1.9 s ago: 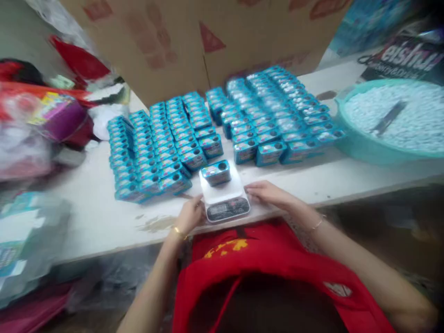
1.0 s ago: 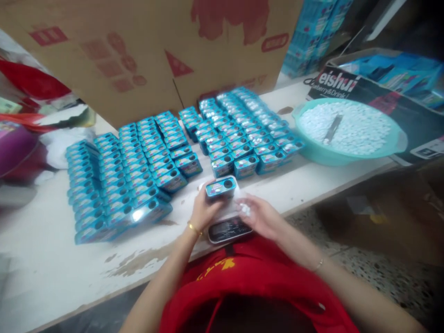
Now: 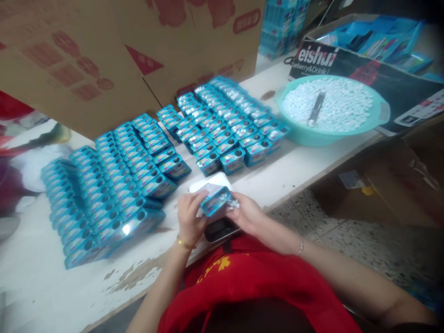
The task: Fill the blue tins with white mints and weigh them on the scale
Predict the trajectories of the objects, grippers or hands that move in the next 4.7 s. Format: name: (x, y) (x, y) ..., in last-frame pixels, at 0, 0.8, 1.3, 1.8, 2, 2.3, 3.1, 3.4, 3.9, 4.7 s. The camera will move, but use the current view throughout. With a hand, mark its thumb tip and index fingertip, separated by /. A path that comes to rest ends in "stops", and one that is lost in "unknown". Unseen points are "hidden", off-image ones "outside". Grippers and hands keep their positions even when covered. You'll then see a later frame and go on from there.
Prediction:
blue mint tin: (216, 202) (212, 188) (212, 188) (212, 188) (212, 188) (213, 187) (161, 193) (157, 197) stops
blue mint tin: (209, 164) (209, 164) (209, 164) (209, 164) (209, 164) (209, 164) (209, 164) (208, 158) (209, 178) (213, 191)
handful of white mints: (233, 205) (264, 221) (265, 224) (258, 213) (255, 213) (260, 214) (264, 210) (263, 210) (264, 211) (264, 220)
left hand: (207, 207)/(209, 193) (267, 227)/(267, 222) (255, 221)/(259, 219) (212, 181)/(213, 182) (234, 198)/(236, 196) (229, 190)/(223, 176) (171, 197)/(164, 185) (213, 167)/(213, 160) (212, 184)/(211, 183) (167, 202)/(158, 196)
right hand: (227, 193)/(226, 192) (257, 211)/(247, 206) (257, 212)/(252, 208) (254, 204)/(250, 202) (252, 203)/(246, 202) (255, 203)/(251, 201) (257, 203)/(254, 200) (256, 203)/(253, 199) (258, 205)/(257, 201) (257, 212)/(253, 208)

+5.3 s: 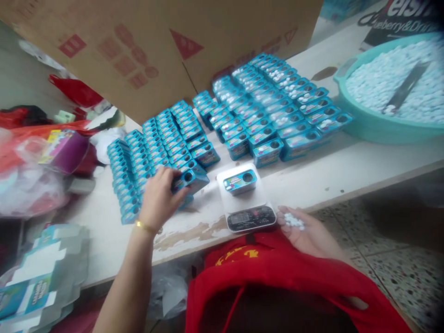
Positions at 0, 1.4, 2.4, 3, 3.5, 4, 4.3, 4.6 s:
blue mint tin: (240, 182) (240, 182) (240, 182) (240, 182) (240, 182) (240, 182) (227, 186) (196, 192)
handful of white mints: (294, 221) (281, 210) (282, 206) (290, 204) (302, 210) (297, 214) (291, 216) (283, 215)
left hand: (189, 186)/(182, 177) (232, 185)/(233, 184) (273, 207)/(280, 204) (246, 187)/(252, 176) (216, 180)/(220, 171) (233, 182)/(233, 171) (230, 194)/(228, 179) (194, 200)/(194, 188)
right hand: (286, 211)/(282, 208) (277, 200)/(270, 197) (277, 196)/(271, 189) (287, 194)/(280, 190) (297, 201)/(291, 192) (291, 201)/(287, 199) (284, 203)/(281, 202) (278, 203)/(274, 202)

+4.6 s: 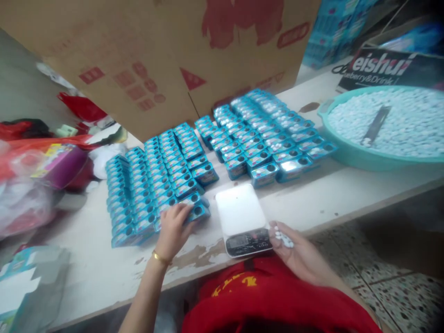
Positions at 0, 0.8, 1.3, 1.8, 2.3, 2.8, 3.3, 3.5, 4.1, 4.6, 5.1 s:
blue mint tin: (236, 166) (235, 161) (237, 204) (237, 205) (237, 205) (237, 195) (234, 197) (239, 203) stops
handful of white mints: (284, 239) (296, 236) (297, 238) (297, 238) (291, 236) (267, 219) (264, 216) (272, 218) (295, 226) (294, 227) (281, 229)
left hand: (193, 221)/(194, 208) (237, 173)/(232, 174) (246, 212)/(242, 193) (202, 205)/(201, 198) (226, 209)/(222, 196) (240, 214)/(248, 206) (236, 214)/(241, 205) (238, 210)/(236, 196) (220, 201)/(217, 189) (223, 199)/(221, 191) (266, 232)/(275, 222)
right hand: (277, 226)/(274, 224) (289, 225)/(286, 222) (289, 228)/(286, 223) (290, 227)/(284, 223) (286, 227)/(278, 221) (263, 207)/(259, 203) (259, 205)/(255, 199) (269, 209)/(263, 203) (293, 217)/(285, 211) (291, 218)/(283, 212) (276, 217)/(266, 210)

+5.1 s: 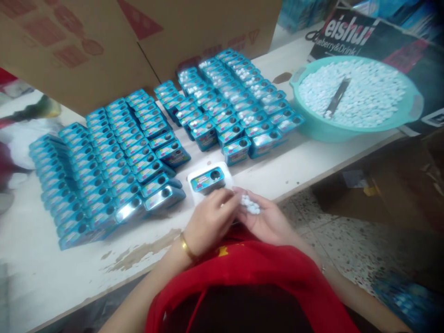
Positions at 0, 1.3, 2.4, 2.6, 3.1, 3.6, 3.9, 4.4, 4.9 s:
blue mint tin: (208, 180) (208, 180) (175, 156) (179, 157) (178, 160) stops
blue mint tin: (205, 135) (205, 135) (205, 135) (205, 135) (199, 127) (212, 177) (210, 182) stops
handful of white mints: (250, 204) (265, 197) (263, 199) (263, 199) (264, 199) (264, 201) (261, 214) (269, 235) (260, 223)
left hand: (235, 210)/(244, 199) (201, 173)/(199, 165) (177, 162)/(174, 151) (181, 158)/(178, 147) (202, 133)/(204, 134) (217, 185)/(218, 174) (251, 220)/(252, 209) (264, 234)/(263, 230) (251, 224)/(255, 218)
right hand: (246, 194)/(236, 188) (263, 191)/(258, 185) (260, 192)/(256, 186) (260, 192)/(255, 186) (260, 192)/(255, 186) (260, 196)/(256, 188) (256, 202)/(246, 198) (257, 220)/(244, 218) (248, 211)/(238, 204)

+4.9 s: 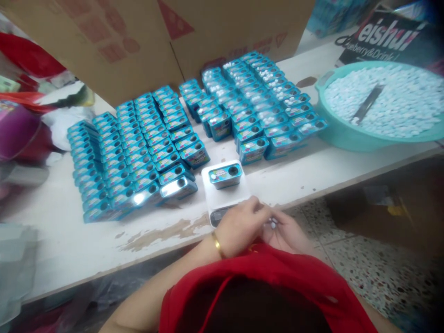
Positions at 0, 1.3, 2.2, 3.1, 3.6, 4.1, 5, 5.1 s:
blue mint tin: (225, 176) (130, 230) (119, 213) stops
blue mint tin: (220, 126) (220, 126) (216, 117) (222, 176) stops
handful of white mints: (273, 222) (257, 217) (273, 208) (273, 218) (282, 237) (272, 222) (285, 207) (283, 208)
left hand: (263, 221)/(268, 217) (134, 231)/(131, 219) (224, 122)/(225, 120) (264, 216)/(266, 207) (275, 233)/(274, 227) (262, 220)/(265, 218) (187, 169)/(188, 169) (188, 172)/(189, 172)
right hand: (261, 209)/(252, 201) (253, 208)/(243, 201) (268, 198)/(261, 194) (269, 207)/(259, 202) (267, 220)/(257, 214) (264, 208)/(256, 204) (281, 198)/(278, 192) (280, 199)/(276, 193)

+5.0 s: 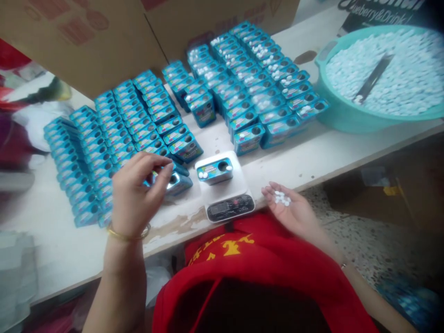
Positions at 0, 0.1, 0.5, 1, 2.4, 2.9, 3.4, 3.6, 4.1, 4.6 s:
blue mint tin: (215, 171) (215, 171) (215, 171) (219, 170) (111, 244) (81, 233) stops
blue mint tin: (203, 108) (203, 108) (203, 108) (203, 108) (203, 108) (203, 108) (195, 102) (202, 103) (223, 169) (218, 172)
handful of white mints: (282, 198) (280, 198) (279, 199) (278, 198) (270, 208) (265, 212) (272, 204) (278, 200) (271, 201) (270, 203)
left hand: (173, 168)/(174, 168) (175, 171)/(176, 170) (192, 177)/(196, 171) (214, 167)/(216, 168) (99, 259)/(99, 242) (88, 234)/(79, 224) (202, 107)/(201, 98) (207, 106)/(205, 106) (227, 176)/(223, 171) (282, 223)/(280, 218)
right hand: (278, 189)/(274, 183) (277, 190)/(273, 184) (275, 190)/(273, 184) (274, 190)/(272, 185) (263, 202)/(259, 193) (257, 206)/(252, 198) (265, 193)/(261, 190) (271, 189)/(267, 186) (264, 189)/(255, 186) (271, 204)/(255, 201)

